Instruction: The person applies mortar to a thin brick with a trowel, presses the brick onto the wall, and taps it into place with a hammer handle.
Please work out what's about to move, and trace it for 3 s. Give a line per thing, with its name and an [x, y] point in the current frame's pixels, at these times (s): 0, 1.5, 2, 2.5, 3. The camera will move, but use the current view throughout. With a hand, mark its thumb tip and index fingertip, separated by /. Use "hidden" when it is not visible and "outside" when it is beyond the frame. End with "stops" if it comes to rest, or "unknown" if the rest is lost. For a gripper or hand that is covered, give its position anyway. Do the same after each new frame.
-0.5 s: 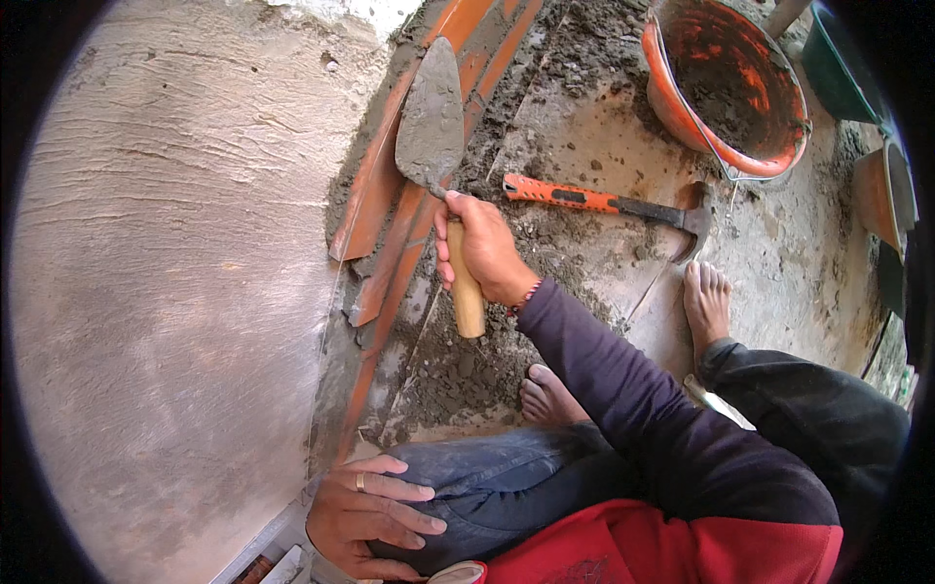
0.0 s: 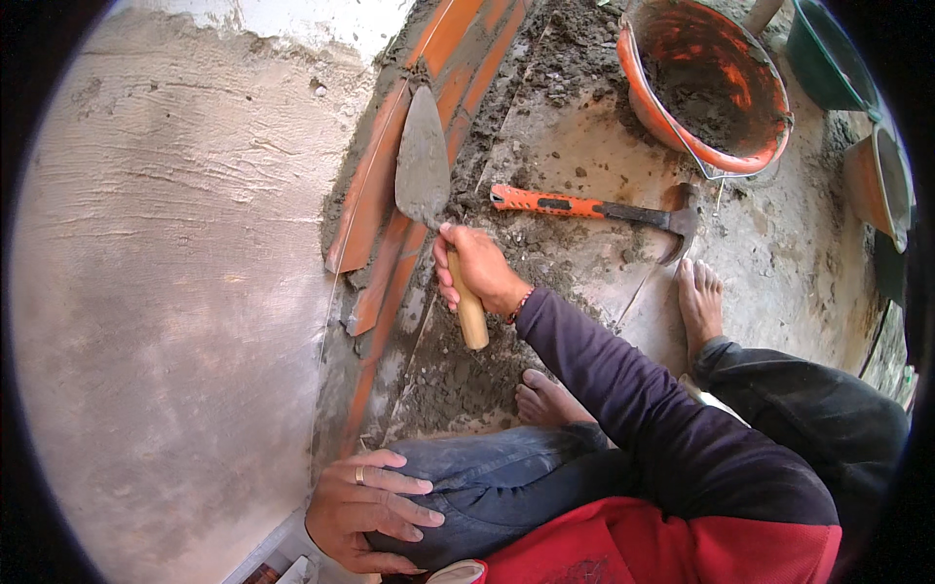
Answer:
trowel with wooden handle: [431, 207] [457, 202] [437, 185] [433, 180] [508, 152]
left hand: [417, 570]/[409, 537] [428, 572]/[412, 541] [435, 578]/[415, 550] [436, 579]/[416, 549] [435, 562]/[418, 533]
right hand: [443, 224]/[443, 259] [467, 222]/[461, 260] [424, 200]/[426, 226] [417, 208]/[424, 233] [527, 186]/[520, 203]

